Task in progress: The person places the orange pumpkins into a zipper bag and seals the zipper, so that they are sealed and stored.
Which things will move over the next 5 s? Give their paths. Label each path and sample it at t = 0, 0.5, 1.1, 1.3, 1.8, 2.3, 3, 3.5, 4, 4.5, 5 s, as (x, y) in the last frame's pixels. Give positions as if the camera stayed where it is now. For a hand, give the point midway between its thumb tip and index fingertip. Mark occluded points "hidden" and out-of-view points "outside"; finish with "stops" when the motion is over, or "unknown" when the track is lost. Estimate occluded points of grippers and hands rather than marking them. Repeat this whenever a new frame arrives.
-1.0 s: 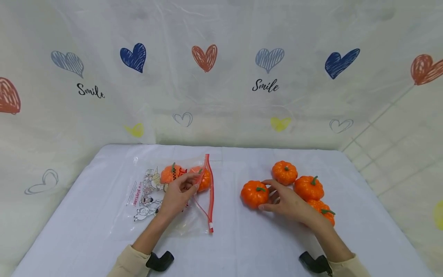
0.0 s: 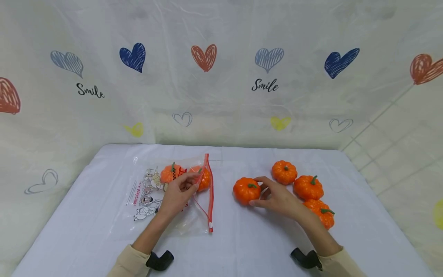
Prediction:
small orange pumpkin: (247, 191) (240, 187) (235, 184) (233, 184) (228, 183) (225, 184) (221, 184) (218, 184) (215, 184) (213, 182) (211, 182)
right hand: (258, 194) (251, 188) (246, 186) (244, 186) (239, 184) (235, 185) (231, 184) (229, 184) (227, 184) (226, 185) (222, 183)

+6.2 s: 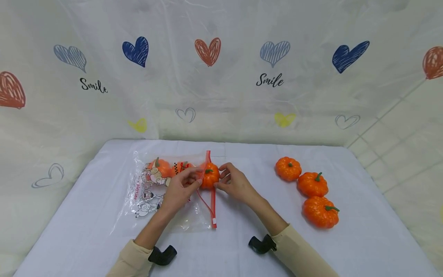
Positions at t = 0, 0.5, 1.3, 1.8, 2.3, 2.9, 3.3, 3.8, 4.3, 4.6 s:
right hand: (222, 179) (220, 179) (218, 178) (217, 178) (216, 179) (223, 177) (232, 172) (241, 168) (252, 165) (259, 163)

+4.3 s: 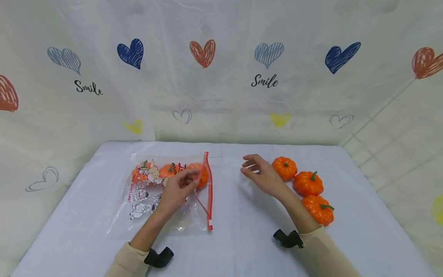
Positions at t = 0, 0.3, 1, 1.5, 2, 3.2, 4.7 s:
small orange pumpkin: (284, 168) (284, 168) (284, 168) (284, 168) (284, 168) (283, 169) (270, 171)
right hand: (248, 165) (255, 163) (267, 161) (276, 159) (279, 160) (287, 162) (278, 168)

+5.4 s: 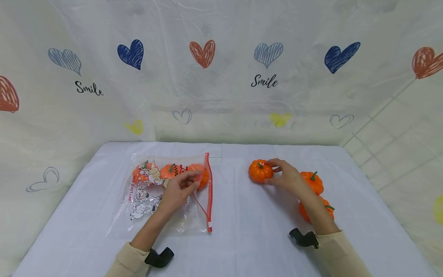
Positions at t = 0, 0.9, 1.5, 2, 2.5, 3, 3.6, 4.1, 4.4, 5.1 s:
small orange pumpkin: (261, 172) (255, 175) (252, 178) (245, 181) (238, 185) (232, 191) (224, 194) (218, 197) (214, 198) (212, 200)
right hand: (271, 172) (264, 174) (260, 176) (253, 180) (246, 186) (240, 192) (232, 195) (227, 197) (223, 198) (221, 200)

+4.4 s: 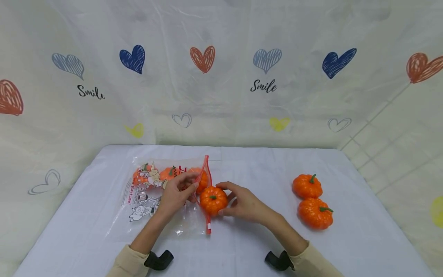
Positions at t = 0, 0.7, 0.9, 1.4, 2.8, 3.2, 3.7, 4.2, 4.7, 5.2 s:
small orange pumpkin: (213, 201) (211, 203) (210, 202) (206, 205) (202, 202) (200, 203) (193, 204) stops
right hand: (222, 201) (220, 202) (221, 202) (217, 204) (212, 202) (210, 203) (207, 203) (214, 199) (242, 183) (257, 175)

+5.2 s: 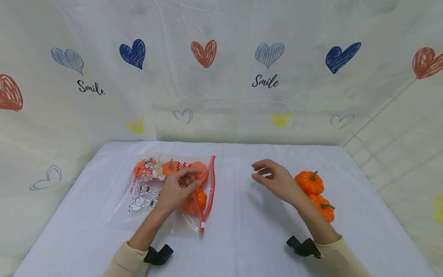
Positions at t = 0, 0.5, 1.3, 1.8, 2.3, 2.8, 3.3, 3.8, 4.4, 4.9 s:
orange pumpkin with green stem: (309, 184) (309, 184) (309, 184) (309, 184) (309, 184) (309, 184) (308, 183) (306, 183) (299, 184) (291, 186)
right hand: (258, 172) (274, 166) (295, 162) (304, 164) (310, 168) (315, 172) (314, 178) (313, 180) (307, 183) (301, 187)

